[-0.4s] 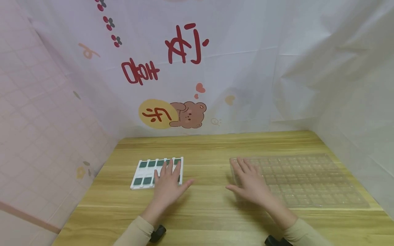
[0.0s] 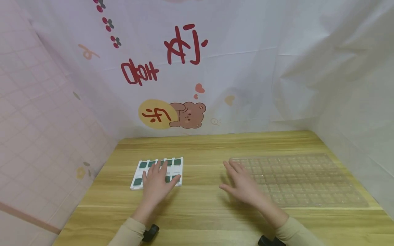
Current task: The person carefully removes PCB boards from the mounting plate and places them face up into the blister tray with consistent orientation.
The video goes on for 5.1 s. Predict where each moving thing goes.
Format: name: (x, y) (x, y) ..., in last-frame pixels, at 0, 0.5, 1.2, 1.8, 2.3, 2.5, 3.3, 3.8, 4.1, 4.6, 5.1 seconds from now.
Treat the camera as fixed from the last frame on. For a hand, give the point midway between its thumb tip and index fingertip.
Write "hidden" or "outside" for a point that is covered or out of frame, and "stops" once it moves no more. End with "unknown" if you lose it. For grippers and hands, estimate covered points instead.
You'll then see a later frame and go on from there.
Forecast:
white plastic mounting plate: (158, 173) (158, 173) (158, 173) (158, 173) (158, 173) (158, 173) (158, 172) (158, 173) (160, 173) (163, 174) (169, 175)
small green square PCB: (177, 162) (177, 162) (177, 162) (177, 162) (177, 162) (177, 162) (177, 162) (178, 162) (180, 162) (183, 163) (189, 164)
small green square PCB: hidden (175, 179) (175, 179) (175, 179) (175, 179) (175, 179) (175, 178) (177, 179) (178, 179) (182, 180) (188, 181)
left hand: (173, 169) (166, 168) (147, 166) (139, 166) (137, 166) (137, 167) (137, 171) (138, 172) (139, 172) (142, 174) (147, 175)
right hand: (223, 174) (218, 174) (202, 169) (193, 166) (187, 167) (185, 168) (182, 169) (181, 174) (183, 174) (187, 173) (194, 173)

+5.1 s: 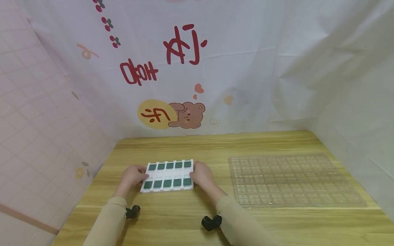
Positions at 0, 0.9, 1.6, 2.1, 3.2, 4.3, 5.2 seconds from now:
white plastic mounting plate: (168, 176) (180, 177) (188, 178) (192, 179) (198, 180) stops
small green square PCB: (188, 164) (199, 166) (206, 167) (211, 168) (217, 169) stops
small green square PCB: (187, 182) (199, 184) (207, 186) (212, 187) (219, 188) stops
left hand: (146, 175) (158, 176) (165, 177) (169, 178) (176, 178) (176, 177) (179, 171)
right hand: (193, 173) (206, 174) (214, 174) (219, 175) (225, 176) (224, 177) (217, 168)

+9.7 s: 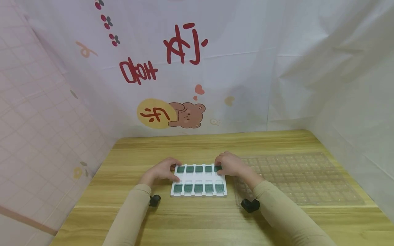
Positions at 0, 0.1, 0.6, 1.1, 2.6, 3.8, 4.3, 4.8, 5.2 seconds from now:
small green square PCB: (218, 168) (218, 168) (218, 168) (218, 167) (234, 160) stops
right hand: (218, 171) (218, 171) (218, 171) (218, 171) (234, 161) stops

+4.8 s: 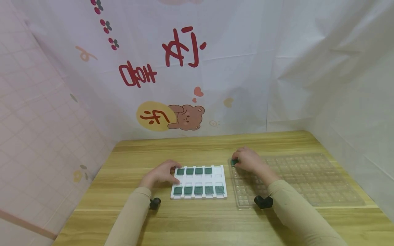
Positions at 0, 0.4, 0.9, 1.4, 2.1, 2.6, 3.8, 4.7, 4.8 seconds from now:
right hand: (235, 164) (235, 164) (235, 161) (236, 157) (234, 162) (230, 174) (220, 191) stops

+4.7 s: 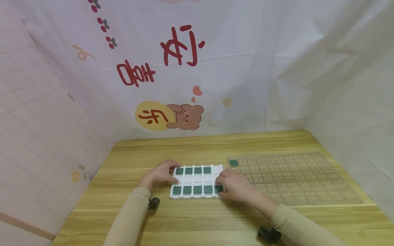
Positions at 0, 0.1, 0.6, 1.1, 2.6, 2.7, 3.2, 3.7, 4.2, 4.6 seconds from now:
small green square PCB: (219, 189) (219, 189) (219, 189) (219, 189) (219, 187) (221, 186) (228, 182) (234, 175) (240, 167) (243, 162)
right hand: (219, 192) (219, 192) (219, 192) (219, 191) (220, 190) (221, 190) (229, 184) (234, 177) (241, 168) (243, 164)

